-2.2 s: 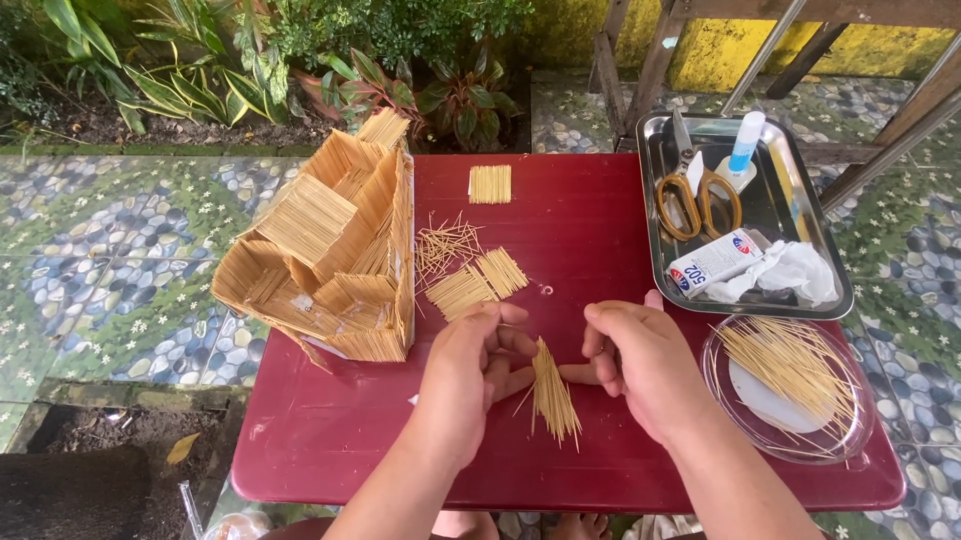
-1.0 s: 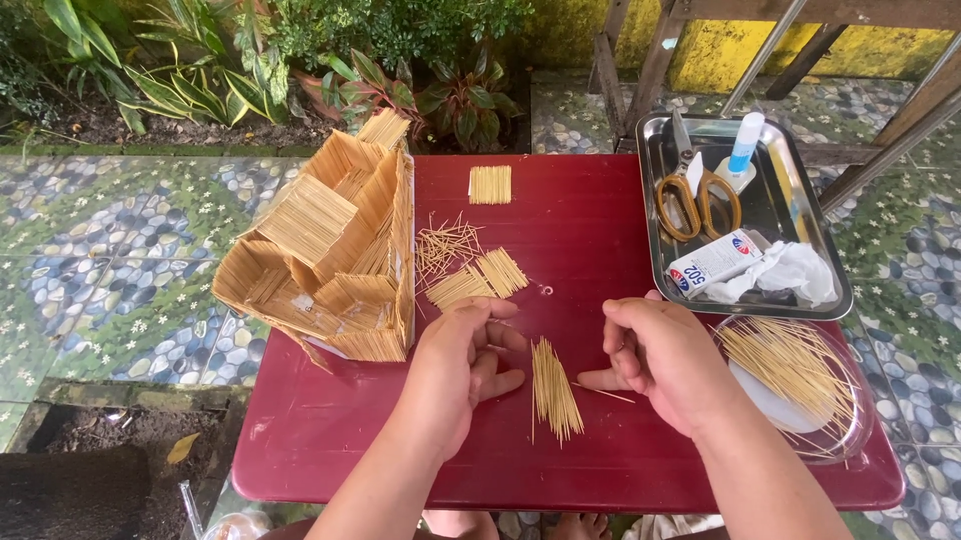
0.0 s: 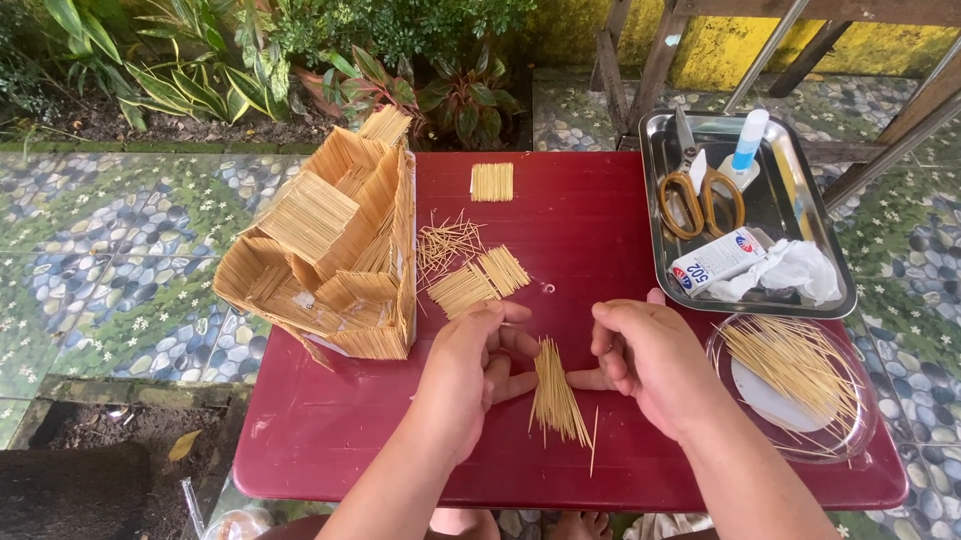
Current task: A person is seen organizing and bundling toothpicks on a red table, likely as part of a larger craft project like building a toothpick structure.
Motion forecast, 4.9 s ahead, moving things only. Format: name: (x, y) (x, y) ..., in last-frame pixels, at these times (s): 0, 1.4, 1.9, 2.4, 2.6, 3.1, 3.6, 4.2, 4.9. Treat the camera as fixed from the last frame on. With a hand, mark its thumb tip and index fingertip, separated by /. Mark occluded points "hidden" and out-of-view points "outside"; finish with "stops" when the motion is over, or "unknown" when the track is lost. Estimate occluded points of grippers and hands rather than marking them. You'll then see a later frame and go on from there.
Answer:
bunch of loose toothpicks: (554, 393) (559, 404) (561, 410) (561, 413) (557, 413) (559, 414) (556, 415) (550, 409) (552, 407)
left hand: (495, 312)/(525, 317) (503, 316)/(535, 321) (502, 318)/(536, 320) (499, 312)/(531, 318) (481, 307)/(516, 312) (497, 308)/(528, 325) (509, 317)/(541, 328) (497, 311)/(531, 320) (523, 322)/(534, 369)
right hand: (597, 309)/(601, 354) (594, 309)/(595, 360) (593, 309)/(596, 359) (597, 308)/(599, 356) (628, 297)/(629, 342) (599, 322)/(609, 363) (582, 324)/(593, 366) (596, 315)/(605, 357) (592, 343)/(614, 386)

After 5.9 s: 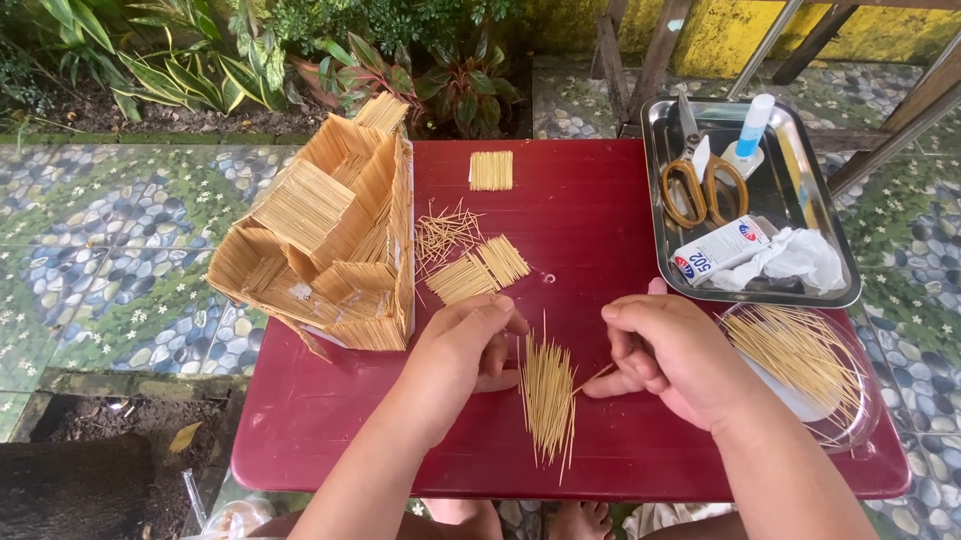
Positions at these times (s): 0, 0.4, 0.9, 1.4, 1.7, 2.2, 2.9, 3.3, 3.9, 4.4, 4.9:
left hand: (508, 304)/(529, 328) (501, 302)/(523, 324) (515, 308)/(534, 333) (499, 338)/(519, 300) (506, 364)/(523, 311) (509, 366)/(529, 335) (536, 475)/(517, 339) (522, 455)/(515, 325) (524, 410)/(520, 340) (537, 415)/(536, 360) (524, 459)/(519, 377)
right hand: (602, 313)/(615, 356) (613, 302)/(621, 344) (591, 324)/(602, 365) (593, 332)/(557, 298) (585, 341)/(549, 308) (581, 342)/(540, 334) (528, 472)/(561, 320) (572, 471)/(572, 318) (582, 407)/(564, 345) (574, 410)/(587, 376) (584, 483)/(616, 432)

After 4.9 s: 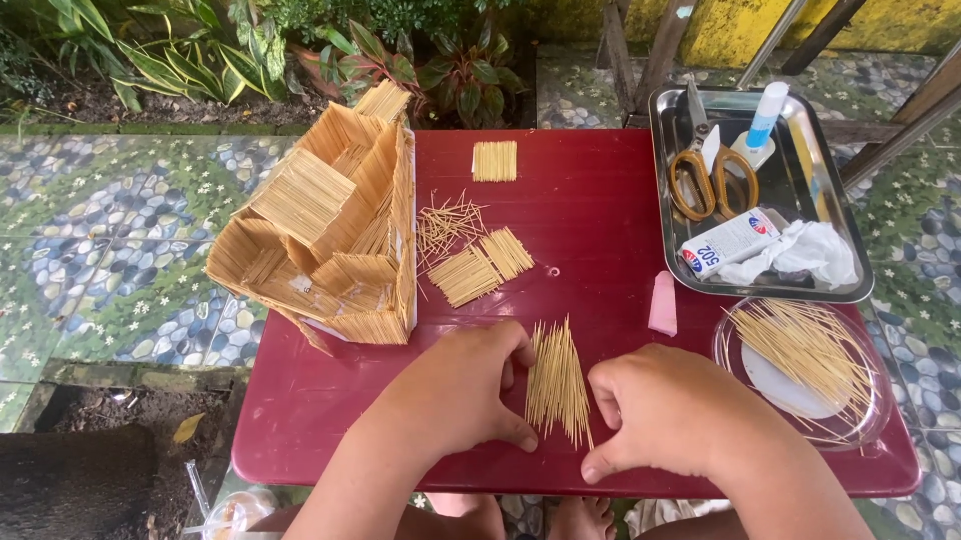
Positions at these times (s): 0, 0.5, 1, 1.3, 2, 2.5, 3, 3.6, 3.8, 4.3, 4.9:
left hand: (528, 459)/(523, 374) (539, 459)/(521, 371) (547, 438)/(530, 368) (535, 443)/(537, 369) (576, 435)/(521, 357) (568, 363)/(543, 320) (521, 279)/(544, 259) (546, 298)/(571, 269) (554, 305)/(575, 269) (547, 306)/(564, 266) (569, 321)/(582, 270)
right hand: (589, 483)/(622, 432) (566, 452)/(618, 418) (580, 450)/(615, 417) (591, 406)/(609, 403) (567, 419)/(591, 379) (620, 268)/(580, 296) (591, 290)/(568, 339) (614, 287)/(584, 335) stops

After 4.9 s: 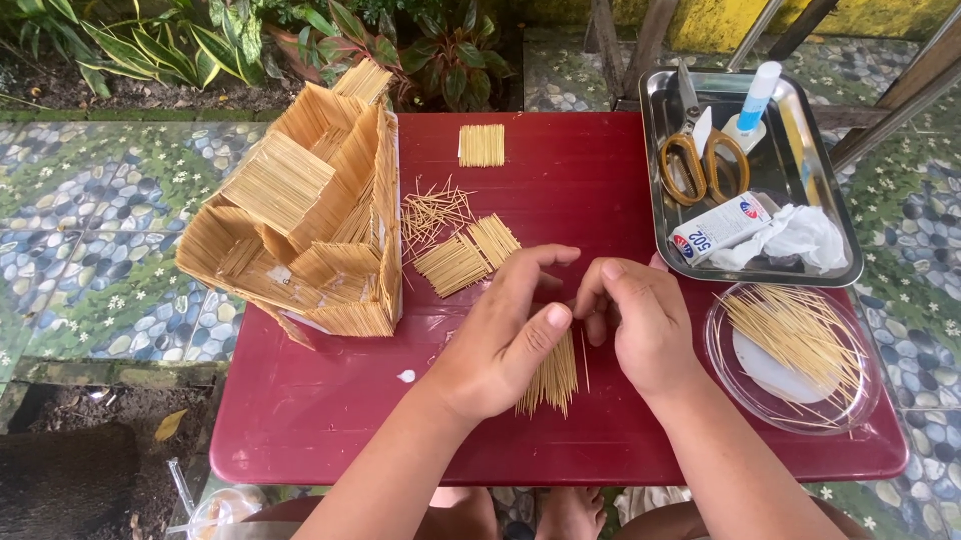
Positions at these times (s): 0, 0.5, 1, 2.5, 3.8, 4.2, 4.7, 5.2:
left hand: (561, 307)/(573, 255) (567, 351)/(561, 262) (535, 384)/(543, 280) (518, 304)/(507, 250) unknown
right hand: (609, 265)/(575, 315) (613, 265)/(566, 296) (603, 269)/(561, 313) (609, 288)/(567, 236) (597, 293)/(554, 243) (595, 295)/(556, 243) (598, 296)/(561, 242) (605, 295)/(566, 240)

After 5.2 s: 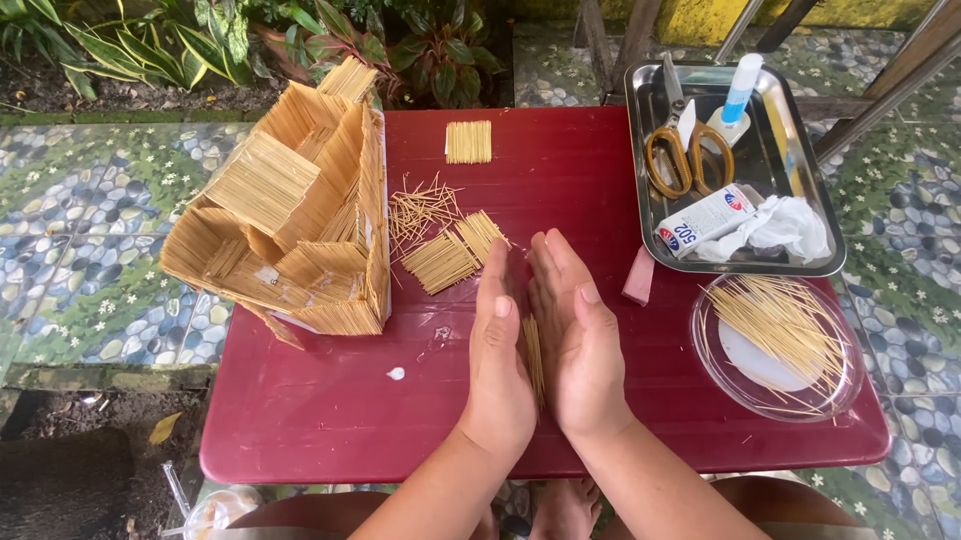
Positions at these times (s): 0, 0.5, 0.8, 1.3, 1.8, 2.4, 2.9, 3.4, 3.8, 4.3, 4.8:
right hand: (586, 288)/(549, 235) (589, 288)/(552, 233) (595, 292)/(558, 231) (592, 291)/(561, 233) (576, 275)/(577, 218) (578, 367)/(584, 364) (558, 413)/(605, 386) (552, 430)/(588, 385) (542, 418)/(586, 385) (532, 416)/(582, 386) (517, 427)/(576, 391)

